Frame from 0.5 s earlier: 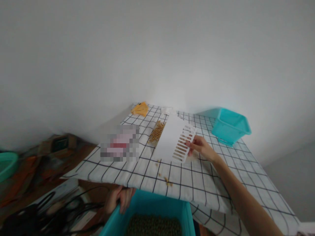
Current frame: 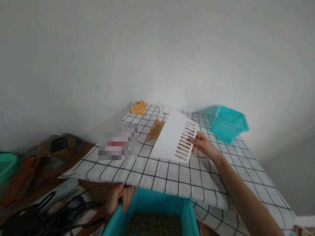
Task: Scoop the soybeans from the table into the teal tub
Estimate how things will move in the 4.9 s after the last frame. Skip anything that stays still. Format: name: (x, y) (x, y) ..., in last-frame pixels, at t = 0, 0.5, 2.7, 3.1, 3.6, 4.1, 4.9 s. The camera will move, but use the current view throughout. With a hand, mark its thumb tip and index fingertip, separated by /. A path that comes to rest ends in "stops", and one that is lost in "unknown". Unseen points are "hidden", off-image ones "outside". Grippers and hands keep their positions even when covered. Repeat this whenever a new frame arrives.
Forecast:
white slotted plastic scraper: (175, 138) (189, 123) (183, 122) (189, 119) (184, 124) (174, 143) (176, 137)
teal tub with soybeans: (153, 216) (148, 218) (155, 208) (152, 211) (148, 215) (151, 217) (155, 219)
pile of yellow soybeans: (156, 131) (156, 131) (165, 136) (163, 135) (161, 136) (156, 133) (157, 131)
left hand: (123, 181)/(119, 213) (118, 185)/(108, 225) (122, 184)/(118, 219) (122, 182)/(120, 208) (118, 181)/(116, 211) unknown
right hand: (188, 142)/(187, 144) (197, 128)/(196, 129) (189, 129)/(190, 131) (194, 126)/(195, 129) (192, 131)/(192, 132) (185, 146)/(185, 147) (188, 143)/(187, 144)

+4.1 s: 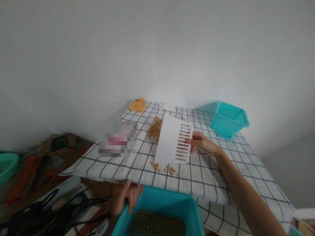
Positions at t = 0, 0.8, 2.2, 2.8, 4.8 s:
white slotted plastic scraper: (174, 140) (176, 133) (174, 133) (173, 135) (185, 122)
right hand: (185, 142)/(184, 144) (187, 139)/(187, 141) (183, 139)/(184, 141) (182, 139)/(184, 142) (192, 128)/(193, 129)

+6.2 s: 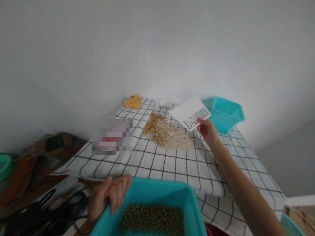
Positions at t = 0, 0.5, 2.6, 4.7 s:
white slotted plastic scraper: (190, 113) (194, 115) (180, 120) (183, 116)
teal tub with soybeans: (152, 210) (147, 207) (162, 205) (149, 194)
left hand: (111, 177)/(112, 218) (112, 175)/(112, 215) (130, 179)/(126, 211) (115, 162)/(112, 198)
right hand: (197, 119)/(198, 119) (197, 120)/(198, 121) (190, 124)/(190, 127) (186, 121)/(186, 123)

